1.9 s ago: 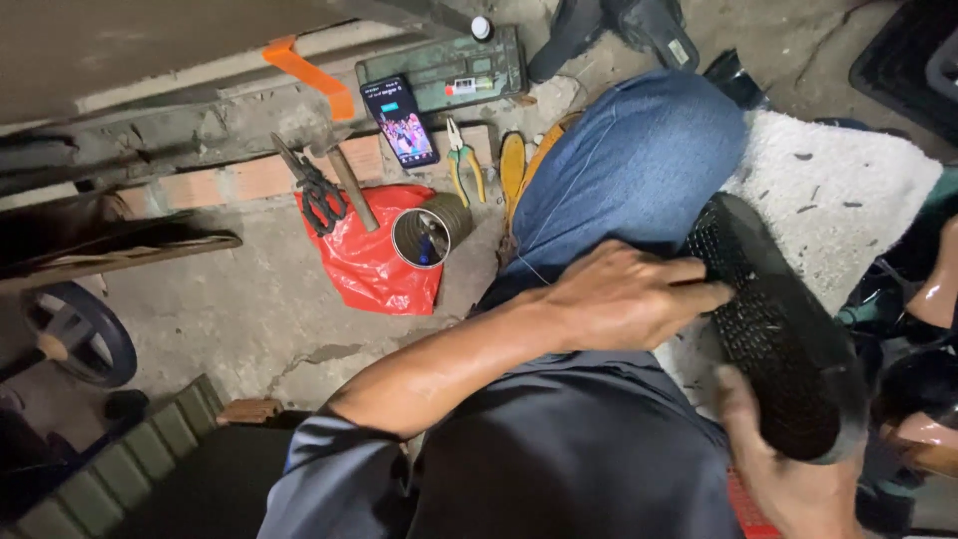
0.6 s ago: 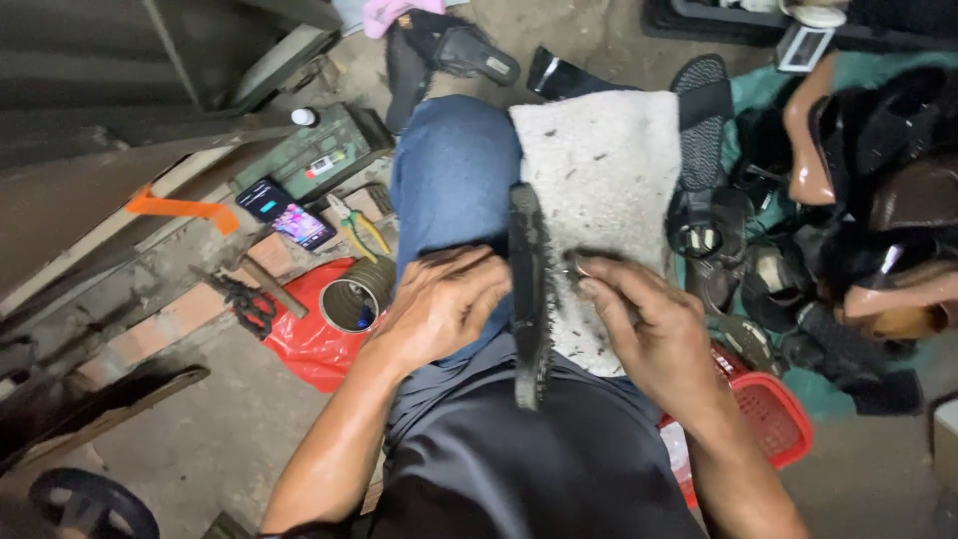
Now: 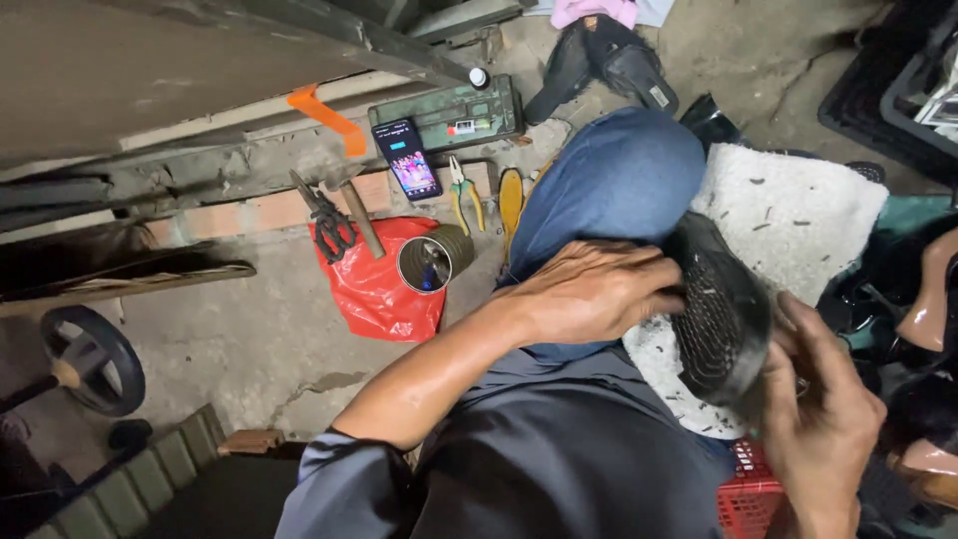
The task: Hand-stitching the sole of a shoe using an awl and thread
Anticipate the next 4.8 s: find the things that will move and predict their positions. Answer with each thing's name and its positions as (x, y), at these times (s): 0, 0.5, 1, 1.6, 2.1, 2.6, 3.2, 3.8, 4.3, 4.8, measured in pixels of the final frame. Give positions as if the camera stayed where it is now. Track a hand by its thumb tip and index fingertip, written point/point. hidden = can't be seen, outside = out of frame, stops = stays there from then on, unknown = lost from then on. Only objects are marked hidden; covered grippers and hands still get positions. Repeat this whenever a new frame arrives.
black sandal with stitched sole: (718, 310) (708, 310) (696, 303) (708, 302) (757, 321) (751, 318) (746, 312) (731, 314) (739, 319) (741, 319)
wooden-handled awl: hidden (598, 279) (494, 277) (582, 288) (640, 313) (645, 348) (644, 347) (643, 303) (409, 277) (611, 321)
white thread: (667, 298) (642, 285) (593, 275) (643, 273) (677, 296) (676, 320) (671, 312) (677, 284) (546, 289) (658, 293)
left hand: (661, 303)/(657, 289) (660, 321)/(594, 277) (539, 290)/(490, 279) (603, 295)/(607, 284) (655, 311)/(668, 282) (667, 357)/(646, 362) (653, 347)/(644, 344) (662, 295)/(681, 273) (449, 287)/(446, 290) (622, 320)/(638, 277)
right hand: (770, 352)/(795, 302) (747, 359)/(756, 319) (740, 368)/(730, 340) (672, 400)/(779, 298) (775, 399)/(828, 332) (799, 389)/(843, 348) (787, 387)/(771, 394) (761, 388)/(754, 395) (771, 392)/(759, 391) (771, 393)/(759, 403)

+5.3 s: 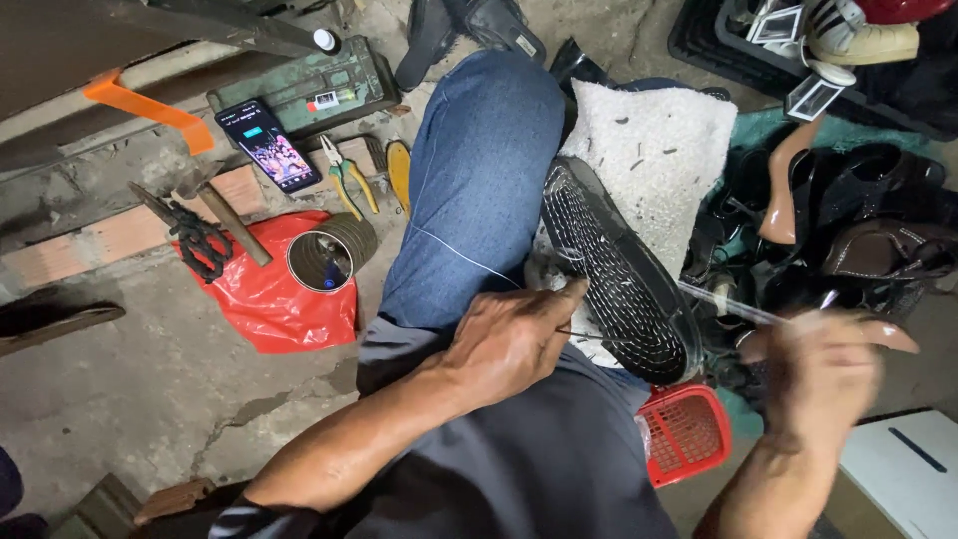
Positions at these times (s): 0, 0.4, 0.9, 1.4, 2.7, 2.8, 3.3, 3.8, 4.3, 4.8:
black sandal with stitched sole: (620, 273) (608, 266) (605, 265) (608, 266) (651, 251) (648, 252) (640, 257) (635, 255) (618, 259) (625, 248)
wooden-handled awl: (542, 328) (528, 318) (525, 314) (530, 315) (524, 269) (546, 279) (568, 284) (528, 276) (529, 256) (539, 256)
white thread: (721, 302) (462, 252) (448, 252) (457, 257) stops
left hand: (556, 325)/(581, 277) (546, 321)/(572, 273) (541, 316)/(568, 273) (548, 315)/(574, 273) (525, 291)/(552, 255) (541, 303)/(568, 270) (552, 303)/(597, 282) (544, 306)/(585, 271) (530, 285)/(577, 249) (548, 279)/(589, 241)
right hand: (770, 343)/(777, 337) (691, 290)/(713, 257) (687, 300)/(679, 320) (640, 403)/(645, 276) (681, 291)/(670, 297) (676, 288)/(659, 300) (667, 297)/(640, 310) (652, 303)/(642, 306) (619, 311)/(629, 299) (627, 299)/(636, 297)

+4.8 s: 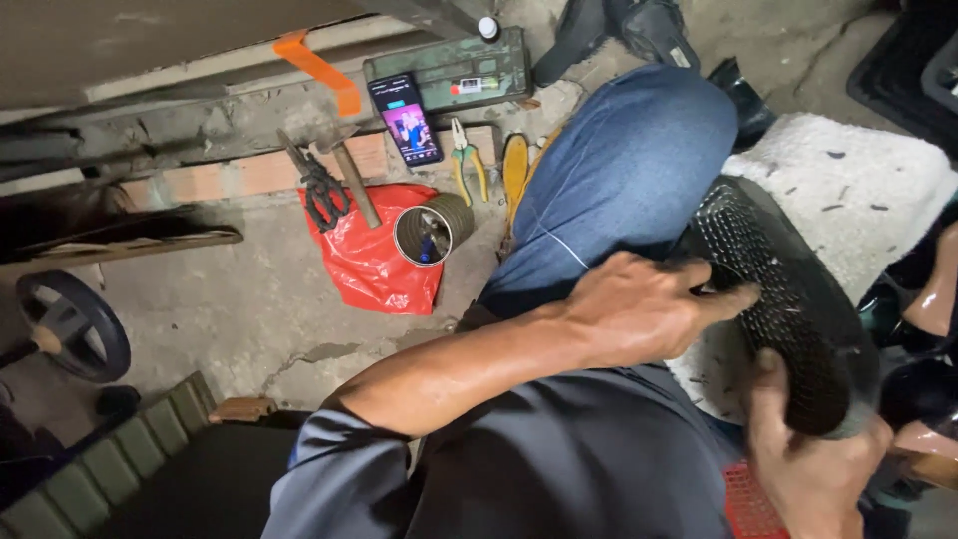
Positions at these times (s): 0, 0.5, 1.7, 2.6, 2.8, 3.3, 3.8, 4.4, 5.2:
black sandal with stitched sole: (783, 305) (812, 323) (735, 303) (723, 291) (725, 293) (716, 289) (739, 303) (731, 306) (685, 292)
wooden-handled awl: (692, 287) (603, 248) (603, 248) (603, 248) (603, 248) (611, 253) hidden hidden hidden
white thread: (566, 249) (566, 249) (591, 257) (612, 266) (616, 269) (663, 265) (563, 225) (563, 225) (736, 312)
left hand: (691, 313)/(750, 287) (432, 157)/(432, 124) (546, 216)/(545, 198) (544, 251)/(548, 226) (541, 256)/(547, 235) (640, 283)/(649, 244) (653, 286)/(658, 278) (664, 300)/(679, 285) (653, 282)/(663, 278)
right hand: (775, 358)/(785, 359) (808, 375)/(796, 366) (815, 391)/(823, 381) (771, 351)/(777, 338) (746, 356)/(771, 317) (779, 378)/(772, 381) (666, 433)/(757, 336) (676, 376)/(730, 347) (736, 369)/(738, 361)

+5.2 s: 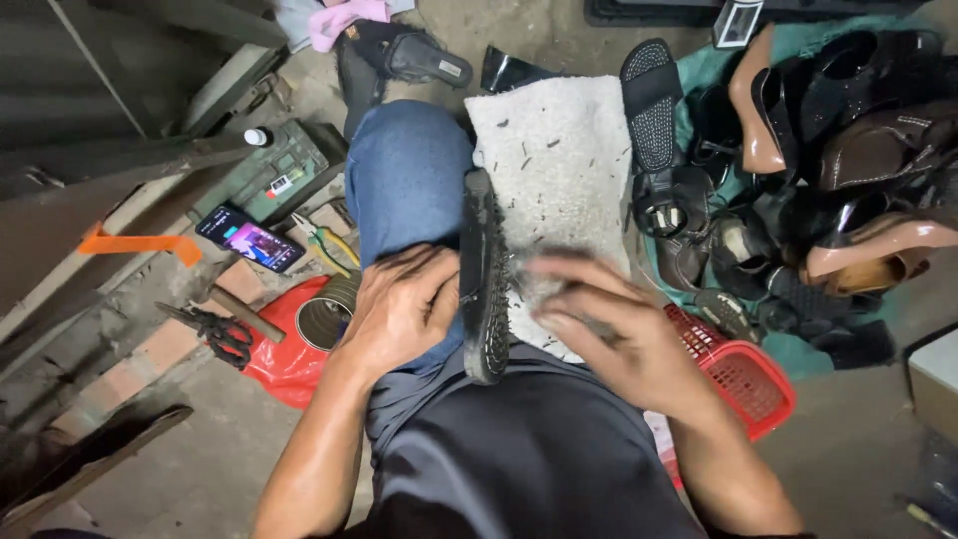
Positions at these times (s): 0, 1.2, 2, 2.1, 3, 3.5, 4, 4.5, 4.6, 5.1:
black sandal with stitched sole: (484, 277) (490, 262) (455, 275) (499, 274) (557, 253) (555, 250) (557, 255) (554, 253) (555, 250) (563, 248)
wooden-handled awl: hidden hidden (342, 315) (371, 315) (464, 296) (510, 338) (484, 281) (259, 358) (209, 355) hidden
white thread: (516, 277) (360, 271) (410, 285) (440, 282) (509, 253) (459, 270) (510, 243) (429, 279) (399, 271) (432, 282)
left hand: (455, 284)/(459, 276) (450, 279)/(453, 274) (382, 326)/(332, 336) (416, 330)/(370, 328) (478, 296)/(477, 284) (532, 340)/(522, 341) (491, 258)/(484, 266) (301, 344)/(304, 345) (243, 328)/(233, 336) (487, 320)/(495, 308)
right hand: (545, 323)/(542, 316) (552, 289)/(533, 233) (540, 298)/(524, 296) (567, 310)/(546, 315) (591, 294)/(606, 330) (589, 295)/(600, 318) (590, 290)/(607, 325) (590, 297)/(606, 328) (599, 303)/(592, 305) (597, 337)/(613, 296)

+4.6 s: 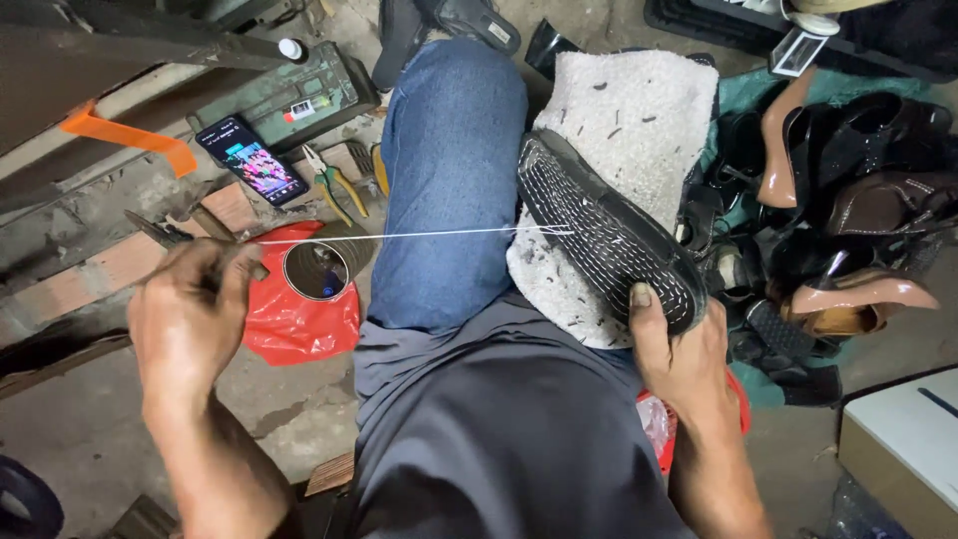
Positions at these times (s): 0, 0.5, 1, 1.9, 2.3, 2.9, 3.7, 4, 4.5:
black sandal with stitched sole: (611, 232) (610, 235) (586, 243) (584, 240) (586, 242) (627, 231) stops
wooden-handled awl: (213, 280) hidden hidden hidden hidden (518, 266) (551, 269) (552, 268) (538, 262)
white thread: (412, 235) (452, 250) (444, 257) (448, 249) stops
left hand: (256, 257)/(243, 264) (516, 294)/(529, 283) (531, 306)/(554, 261) (531, 312)/(552, 263) (535, 308)/(553, 259) (528, 289)/(553, 242) (539, 299)/(587, 253) (542, 301)/(586, 255) (527, 293)/(573, 246)
right hand: (642, 293)/(631, 295) (624, 329)/(643, 293) (696, 252)/(726, 228) (641, 370)/(627, 242) (636, 373)/(614, 266) (649, 290)/(651, 264) (665, 283)/(657, 275) (666, 285)/(658, 277) (653, 281)/(650, 274)

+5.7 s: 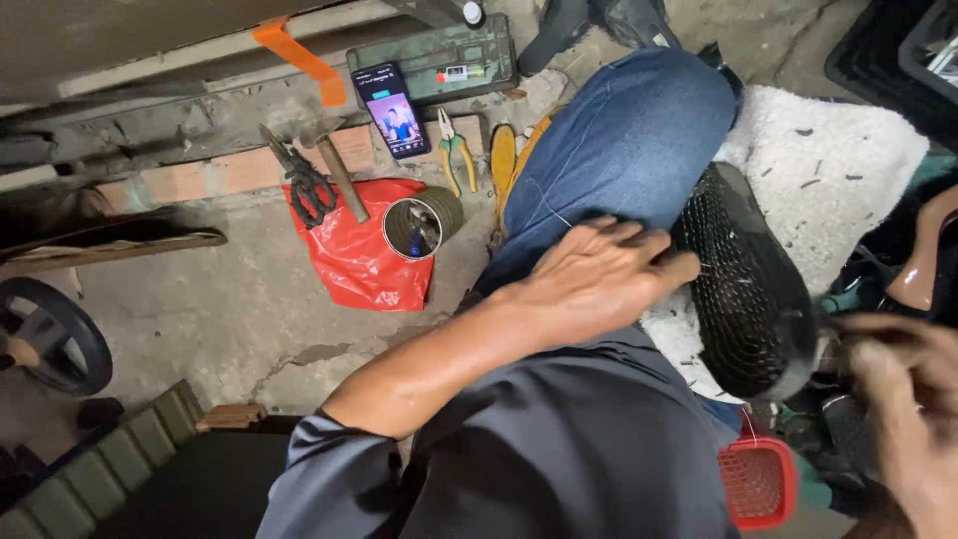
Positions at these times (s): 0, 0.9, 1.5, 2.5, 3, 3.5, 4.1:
black sandal with stitched sole: (744, 281) (719, 282) (714, 275) (719, 280) (676, 258) (761, 278) (774, 284)
wooden-handled awl: (659, 260) hidden hidden hidden (578, 254) (635, 279) (666, 280)
white thread: (557, 216) (862, 264) (788, 354) (744, 416) (614, 256) (675, 266) (684, 276)
left hand: (651, 281)/(677, 264) (664, 280)/(651, 278) (657, 272)/(654, 269) (675, 285)/(654, 275) (643, 285)/(561, 254) (669, 290)/(653, 280) (697, 292)/(704, 271)
right hand: (851, 371)/(848, 361) (832, 311)/(867, 292) (791, 365)/(787, 352) (771, 320)/(774, 287) (731, 321)/(746, 277) (779, 376)/(818, 277) (791, 345)/(789, 337)

